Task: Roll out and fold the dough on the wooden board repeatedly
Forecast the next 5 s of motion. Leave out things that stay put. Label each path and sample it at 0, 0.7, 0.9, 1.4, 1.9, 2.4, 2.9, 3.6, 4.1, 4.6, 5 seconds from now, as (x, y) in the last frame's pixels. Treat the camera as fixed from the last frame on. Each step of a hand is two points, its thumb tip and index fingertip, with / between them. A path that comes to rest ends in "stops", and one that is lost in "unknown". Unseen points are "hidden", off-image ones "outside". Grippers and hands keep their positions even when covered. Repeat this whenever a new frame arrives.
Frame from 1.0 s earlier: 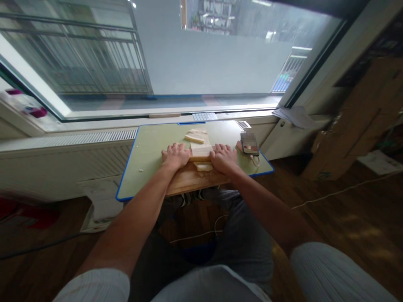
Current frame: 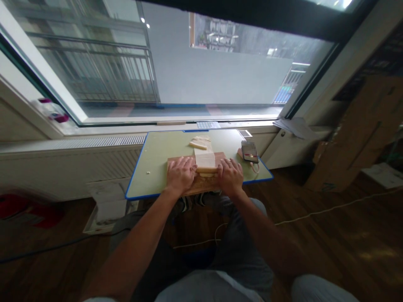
wooden rolling pin: (206, 170) (205, 172) (206, 173) (204, 168) (205, 172) (204, 169) (203, 168) (204, 169) (202, 163) (204, 168) (204, 168)
left hand: (195, 166)/(193, 160) (195, 166)/(193, 156) (195, 164)/(193, 155) (195, 155)/(193, 150) (194, 165)/(193, 159) (197, 164)/(193, 154) (194, 156)/(193, 152) (194, 160)/(193, 154) (192, 148)/(191, 146) (195, 158)/(193, 154) (195, 157)/(193, 153)
right hand: (220, 165)/(220, 160) (218, 165)/(218, 160) (218, 164)/(218, 160) (216, 159)/(218, 153) (218, 166)/(219, 161) (217, 161)/(217, 157) (217, 160)/(219, 153) (217, 161)/(219, 157) (212, 150)/(218, 145) (215, 159)/(220, 154) (214, 158)/(218, 154)

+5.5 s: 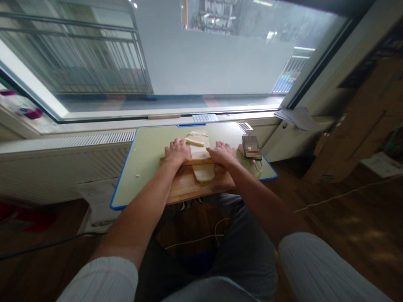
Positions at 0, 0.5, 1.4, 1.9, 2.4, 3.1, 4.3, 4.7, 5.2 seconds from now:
wooden rolling pin: (199, 161) (202, 169) (198, 160) (198, 161) (202, 173) (203, 175) (201, 176) (199, 168) (200, 170)
left hand: (188, 146)/(186, 143) (191, 162)/(189, 156) (189, 146)/(187, 142) (189, 146)/(186, 142) (190, 166)/(186, 158) (194, 172)/(193, 166) (188, 162)/(188, 156) (188, 149)/(187, 149) (187, 153)/(187, 156)
right hand: (208, 147)/(216, 143) (214, 162)/(220, 155) (206, 146)/(214, 141) (209, 149)/(216, 143) (213, 166)/(220, 157) (213, 166)/(217, 160) (212, 162)/(219, 153) (209, 148)/(216, 146) (207, 155)/(215, 153)

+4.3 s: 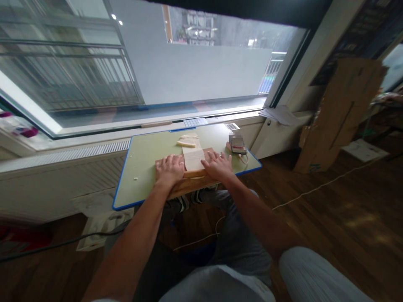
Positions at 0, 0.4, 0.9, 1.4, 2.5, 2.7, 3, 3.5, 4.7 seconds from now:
wooden rolling pin: (195, 174) (192, 168) (193, 169) (194, 169) (191, 162) (194, 166) (193, 163) (190, 157) (196, 176)
left hand: (181, 162)/(181, 157) (180, 151)/(180, 152) (180, 154)/(180, 157) (181, 161)/(178, 157) (182, 149)/(181, 152) (184, 157)/(182, 157) (184, 152)/(182, 152) (182, 140)/(179, 143) (186, 176)/(187, 172)
right hand: (202, 160)/(208, 151) (199, 148)/(206, 147) (198, 154)/(205, 152) (203, 156)/(208, 156) (197, 148)/(204, 149) (200, 158)/(206, 154) (199, 153)/(204, 151) (196, 143)/(205, 141) (209, 173)/(211, 164)

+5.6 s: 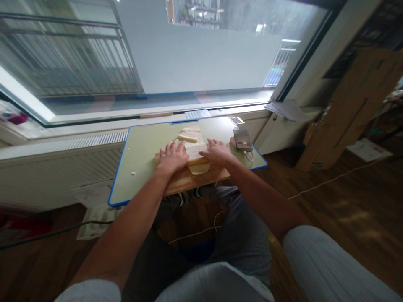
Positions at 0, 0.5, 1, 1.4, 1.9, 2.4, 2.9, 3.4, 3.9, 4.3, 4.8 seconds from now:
wooden rolling pin: (195, 162) (195, 161) (195, 170) (194, 159) (194, 159) (197, 167) (194, 159) (193, 155) (195, 162) (199, 172) (194, 159)
left hand: (187, 153)/(183, 142) (184, 146)/(178, 141) (184, 158)/(180, 151) (184, 139)/(181, 139) (186, 141)/(182, 139) (188, 160)/(183, 152) (184, 142)/(181, 141) (184, 134)/(178, 130) (188, 147)/(181, 140) (190, 168)/(183, 157) (187, 146)/(182, 143)
right hand: (200, 151)/(207, 141) (201, 141)/(211, 139) (204, 158)/(213, 149) (201, 139)/(210, 138) (200, 139)/(210, 140) (203, 158)/(213, 148) (202, 142)/(206, 141) (200, 128)/(208, 131) (202, 146)/(213, 140) (209, 163)/(216, 154) (199, 143)/(208, 140)

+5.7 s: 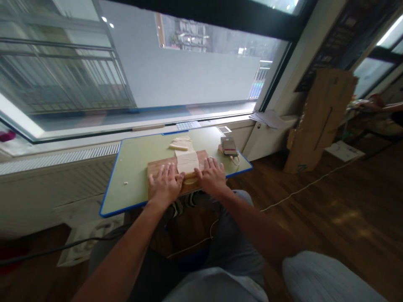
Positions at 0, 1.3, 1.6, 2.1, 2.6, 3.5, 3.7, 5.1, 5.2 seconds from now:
wooden rolling pin: (189, 175) (186, 166) (188, 174) (185, 163) (186, 165) (191, 184) (190, 181) (191, 187) (189, 177)
left hand: (182, 172)/(175, 163) (180, 156)/(176, 152) (181, 170)/(177, 163) (178, 148)/(175, 144) (180, 154)/(175, 148) (183, 193)/(181, 178) (184, 189)/(179, 174) (178, 190)/(181, 185) (178, 182)/(180, 177)
right hand: (197, 168)/(204, 159) (190, 154)/(197, 149) (194, 167)/(203, 158) (187, 146)/(196, 143) (191, 151)/(199, 147) (202, 188)/(207, 174) (200, 186)/(206, 170) (207, 186)/(203, 180) (206, 178)/(202, 173)

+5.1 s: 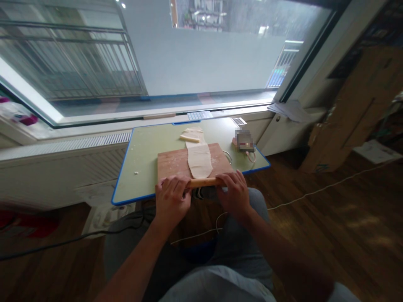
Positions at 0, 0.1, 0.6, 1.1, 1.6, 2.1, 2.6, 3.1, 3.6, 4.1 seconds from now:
wooden rolling pin: (201, 182) (200, 171) (197, 159) (196, 158) (199, 168) (198, 163) (194, 154) (197, 160) (199, 167) (194, 154)
left hand: (188, 184)/(191, 180) (188, 176)/(190, 170) (185, 145)/(183, 144) (188, 143)/(183, 139) (189, 161)/(185, 153) (189, 150)/(184, 144) (184, 135)/(182, 135) (188, 147)/(183, 141) (188, 161)/(185, 152) (183, 134)/(182, 134)
right hand: (219, 182)/(214, 175) (217, 173)/(214, 167) (208, 149)/(207, 145) (204, 144)/(212, 137) (210, 161)/(216, 152) (207, 149)/(212, 143) (202, 134)/(208, 133) (204, 145)/(213, 139) (208, 159)/(215, 150) (200, 135)/(210, 131)

